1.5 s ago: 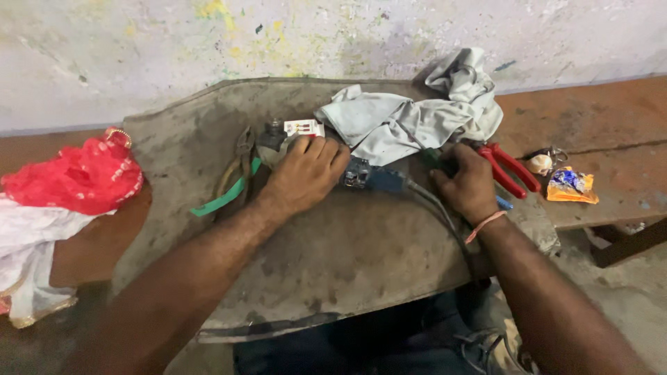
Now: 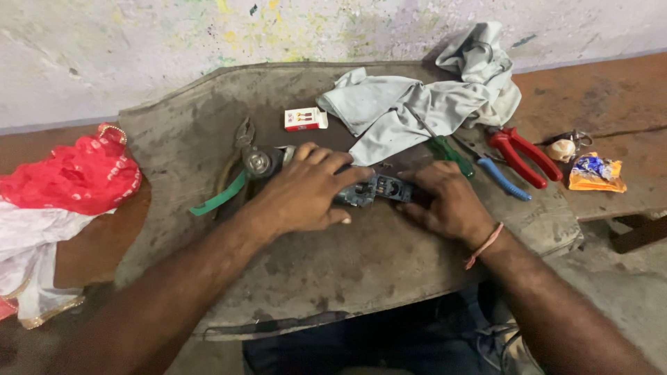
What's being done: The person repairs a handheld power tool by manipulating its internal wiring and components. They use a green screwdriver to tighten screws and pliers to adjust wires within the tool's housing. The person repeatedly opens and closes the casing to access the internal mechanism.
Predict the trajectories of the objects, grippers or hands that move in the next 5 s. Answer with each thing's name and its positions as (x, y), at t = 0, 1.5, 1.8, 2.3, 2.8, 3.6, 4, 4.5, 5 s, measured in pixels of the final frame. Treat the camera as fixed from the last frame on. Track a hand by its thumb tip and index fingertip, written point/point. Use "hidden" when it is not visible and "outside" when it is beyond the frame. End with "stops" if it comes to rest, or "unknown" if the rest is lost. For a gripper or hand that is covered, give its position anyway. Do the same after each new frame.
blue-grey corded angle grinder: (331, 179) (332, 177) (333, 177) (334, 176) (333, 175) (330, 174) (343, 172) (341, 172) (346, 168)
left hand: (347, 225)/(367, 171) (353, 212)/(379, 187) (353, 211)/(378, 184) (351, 211)/(368, 187) (352, 210)/(368, 173) (314, 200)/(326, 156) (326, 195)/(331, 161) (303, 178)/(322, 129) (294, 149)/(272, 146)
right hand: (403, 211)/(401, 177) (403, 208)/(403, 176) (403, 207)/(403, 176) (403, 207)/(404, 176) (403, 208)/(404, 175) (419, 215)/(431, 187) (370, 275)/(374, 257) (326, 197)/(328, 152) (320, 184)/(329, 142)

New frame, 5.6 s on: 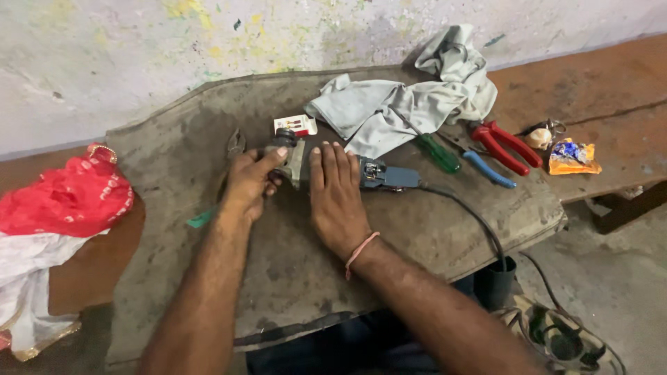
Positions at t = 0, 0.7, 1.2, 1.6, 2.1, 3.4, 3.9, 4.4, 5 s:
right hand: (318, 186)/(319, 147) (318, 186)/(315, 147) (320, 187)/(317, 147) (310, 189)/(314, 152) (314, 189)/(316, 152) (315, 188)/(316, 153) (313, 190)/(316, 160) stops

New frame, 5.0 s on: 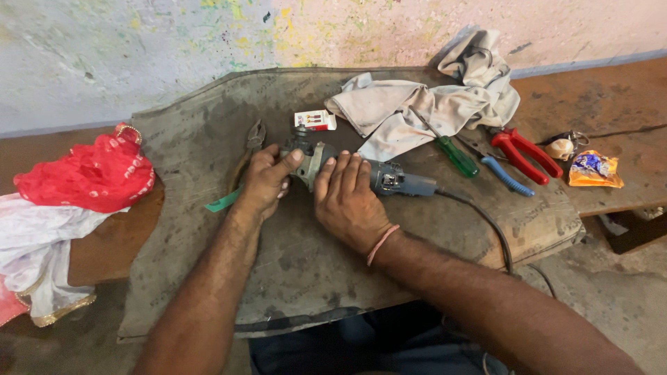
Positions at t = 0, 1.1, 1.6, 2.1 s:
left hand: (299, 153)/(293, 158) (299, 170)/(298, 141) stops
right hand: (331, 187)/(336, 159) (427, 143)/(440, 132) (332, 167)/(347, 130) (455, 163)/(470, 153)

